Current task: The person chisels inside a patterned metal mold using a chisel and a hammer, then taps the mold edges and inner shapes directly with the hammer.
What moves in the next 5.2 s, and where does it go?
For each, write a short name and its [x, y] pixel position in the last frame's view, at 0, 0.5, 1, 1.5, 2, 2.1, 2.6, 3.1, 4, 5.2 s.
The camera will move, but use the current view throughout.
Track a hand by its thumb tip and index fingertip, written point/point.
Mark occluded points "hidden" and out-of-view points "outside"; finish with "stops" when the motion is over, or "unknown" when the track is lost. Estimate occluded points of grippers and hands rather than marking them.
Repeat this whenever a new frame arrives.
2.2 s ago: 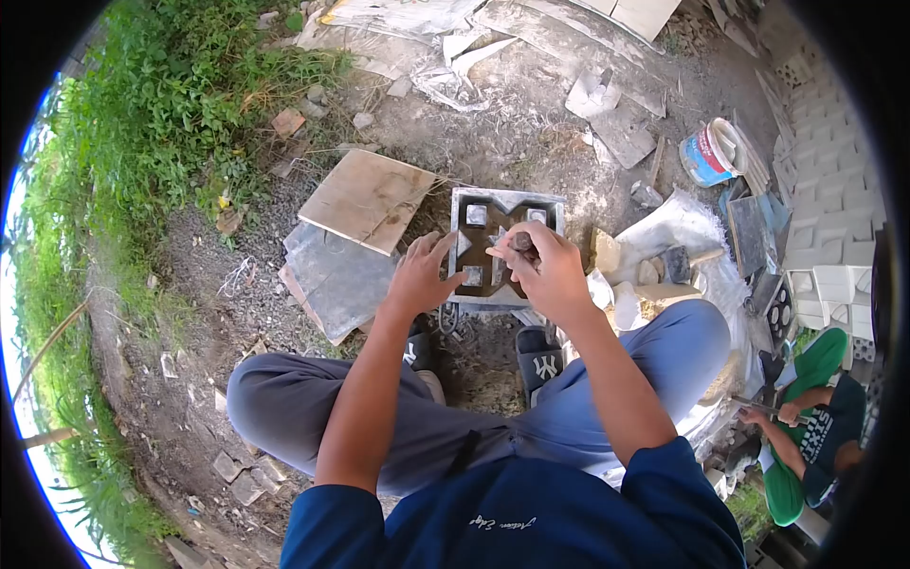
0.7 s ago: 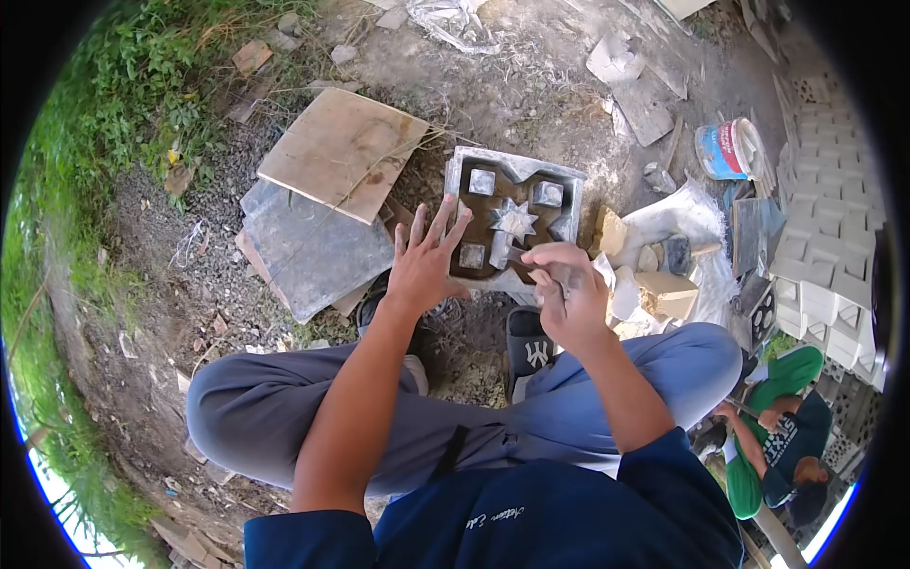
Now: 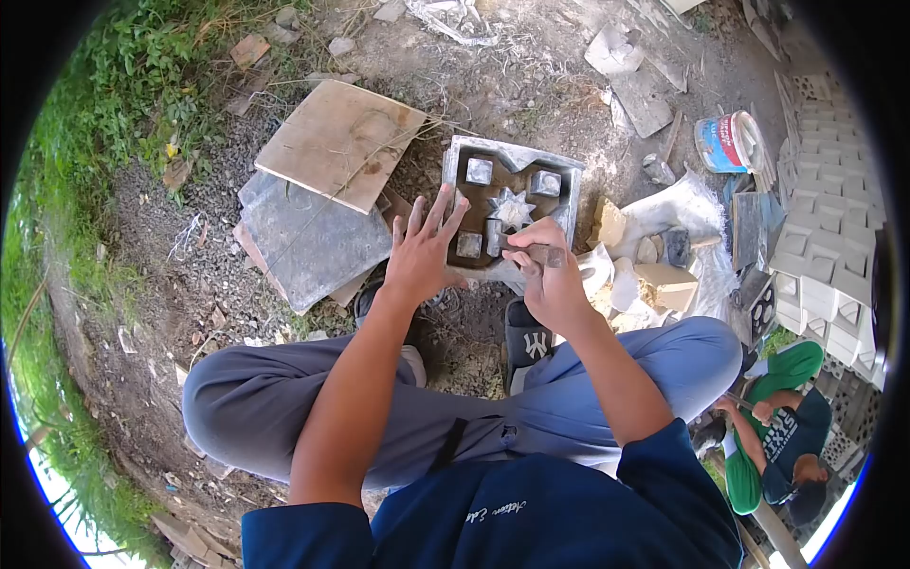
small metal-handled hammer: [520, 249] [527, 233] [489, 239] [493, 248] [492, 230] [485, 230] [495, 232] [493, 252] [540, 207] [515, 204]
left hand: [457, 286]/[466, 199] [471, 276]/[432, 190] [470, 279]/[433, 201] stops
right hand: [520, 248]/[519, 236] [533, 234]/[542, 214] [499, 241]/[474, 228] [492, 247]/[480, 235] [494, 231]/[480, 219] [495, 230]/[481, 218] [499, 235]/[485, 223] [494, 250]/[474, 240] [534, 203]/[546, 195] [508, 208]/[516, 199]

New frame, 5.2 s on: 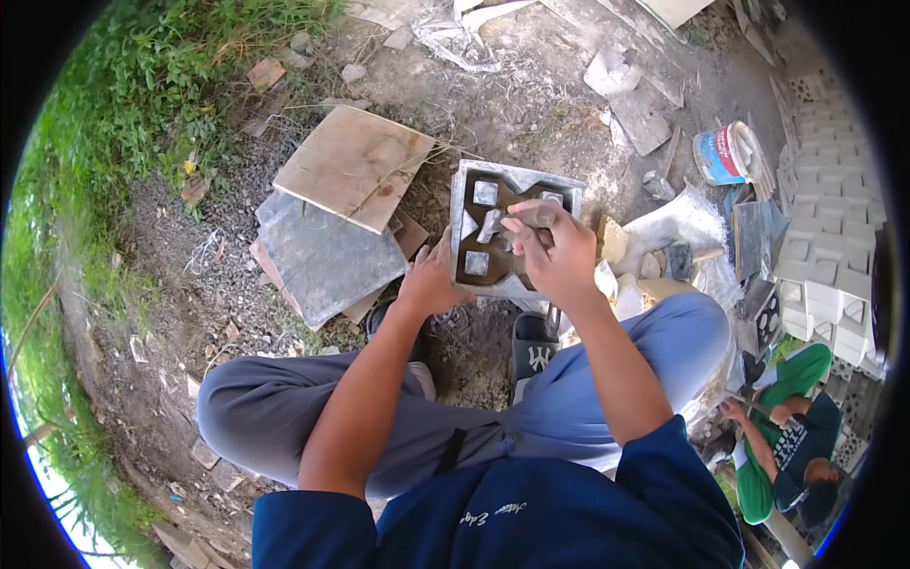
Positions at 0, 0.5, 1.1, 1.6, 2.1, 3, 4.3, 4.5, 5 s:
small metal-handled hammer: [518, 222] [511, 223] [521, 227] [515, 218] [507, 208] [510, 216] [510, 239] stops
right hand: [511, 226]/[519, 217] [512, 224]/[509, 216] [528, 231]/[533, 207] [521, 219]/[519, 202] [519, 209]/[505, 195] [511, 216]/[503, 203] [496, 237]/[508, 232] [494, 232]/[507, 227] [495, 233]/[510, 224]

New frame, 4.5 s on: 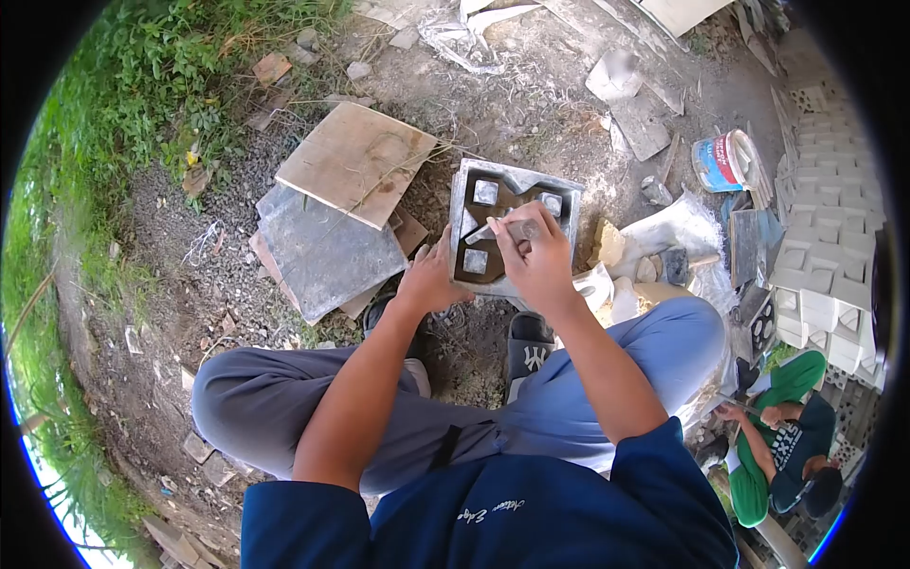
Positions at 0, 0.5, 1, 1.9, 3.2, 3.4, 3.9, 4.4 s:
small metal-handled hammer: [508, 232] [507, 232] [515, 235] [514, 228] [524, 261] [530, 271] [534, 274] [527, 265]
right hand: [494, 229]/[507, 224] [494, 229]/[510, 221] [511, 232]/[524, 227] [512, 237]/[514, 219] [530, 260]/[536, 247] [533, 271]/[542, 260] [530, 275]/[547, 266] [525, 272]/[530, 257]

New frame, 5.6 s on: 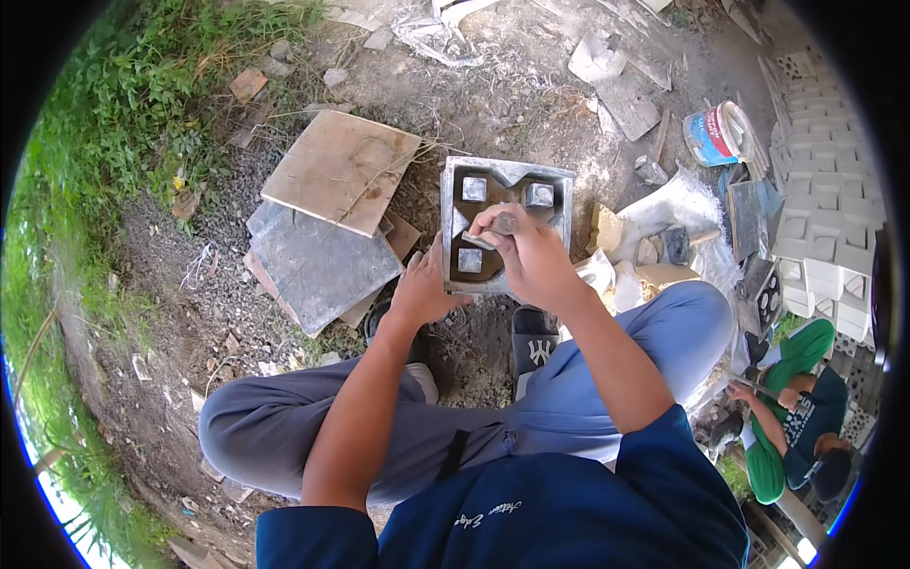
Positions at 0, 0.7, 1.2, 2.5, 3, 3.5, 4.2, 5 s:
small metal-handled hammer: [493, 232] [486, 246] [580, 252] [528, 256] [523, 264] [528, 273] [532, 296] [543, 297]
right hand: [495, 234]/[492, 223] [489, 250]/[479, 241] [600, 248]/[612, 226] [526, 246]/[540, 241] [524, 266]/[530, 257] [531, 274]/[539, 264] [533, 300]/[543, 289] [542, 299]/[555, 289]

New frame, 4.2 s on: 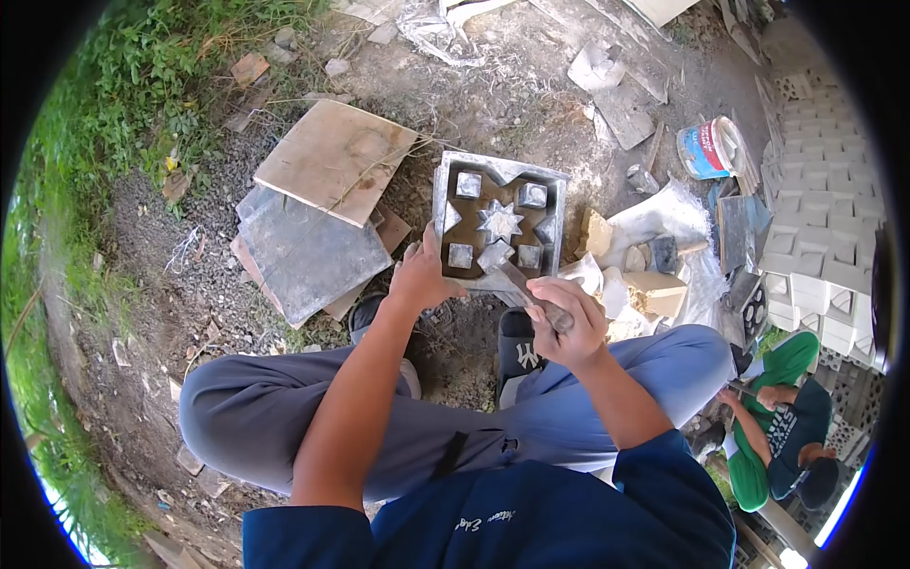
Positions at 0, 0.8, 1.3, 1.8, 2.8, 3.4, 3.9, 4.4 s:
small metal-handled hammer: [526, 289] [537, 290] [544, 271] [550, 244] [553, 268] [551, 269] [554, 266] [564, 267]
right hand: [526, 294]/[538, 281] [536, 292]/[549, 282] [555, 268]/[559, 265] [563, 241]/[565, 234] [554, 273]/[564, 266] [561, 275]/[567, 264] [560, 271]/[578, 261] [565, 272]/[581, 261]

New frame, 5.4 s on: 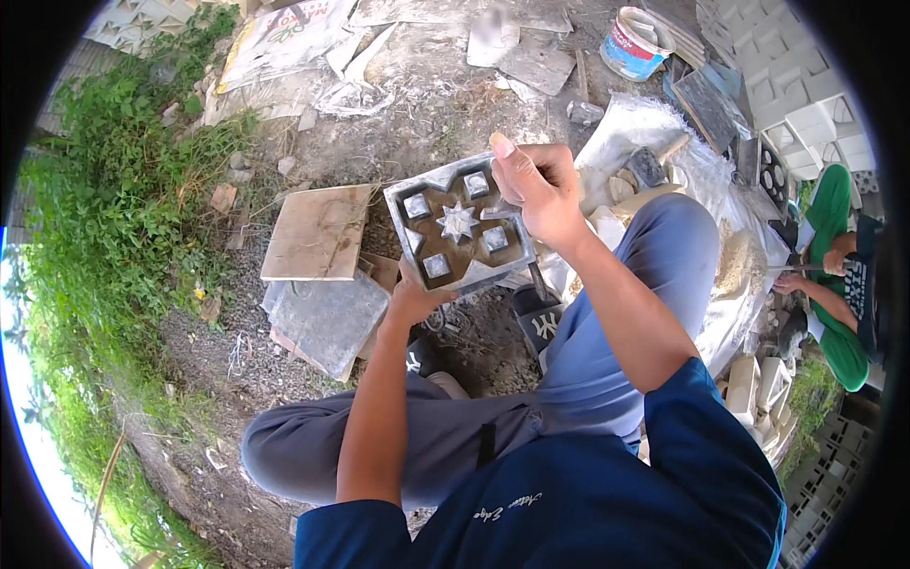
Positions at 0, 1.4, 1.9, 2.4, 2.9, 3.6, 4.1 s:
small metal-handled hammer: [512, 199] [466, 195] [457, 202] [442, 239] [440, 236] [446, 246] [458, 248]
right hand: [494, 141]/[526, 198] [433, 160]/[473, 193] [461, 155]/[501, 195] [444, 205]/[487, 238] [445, 214]/[486, 246] [427, 228]/[467, 248] [449, 219]/[493, 248]

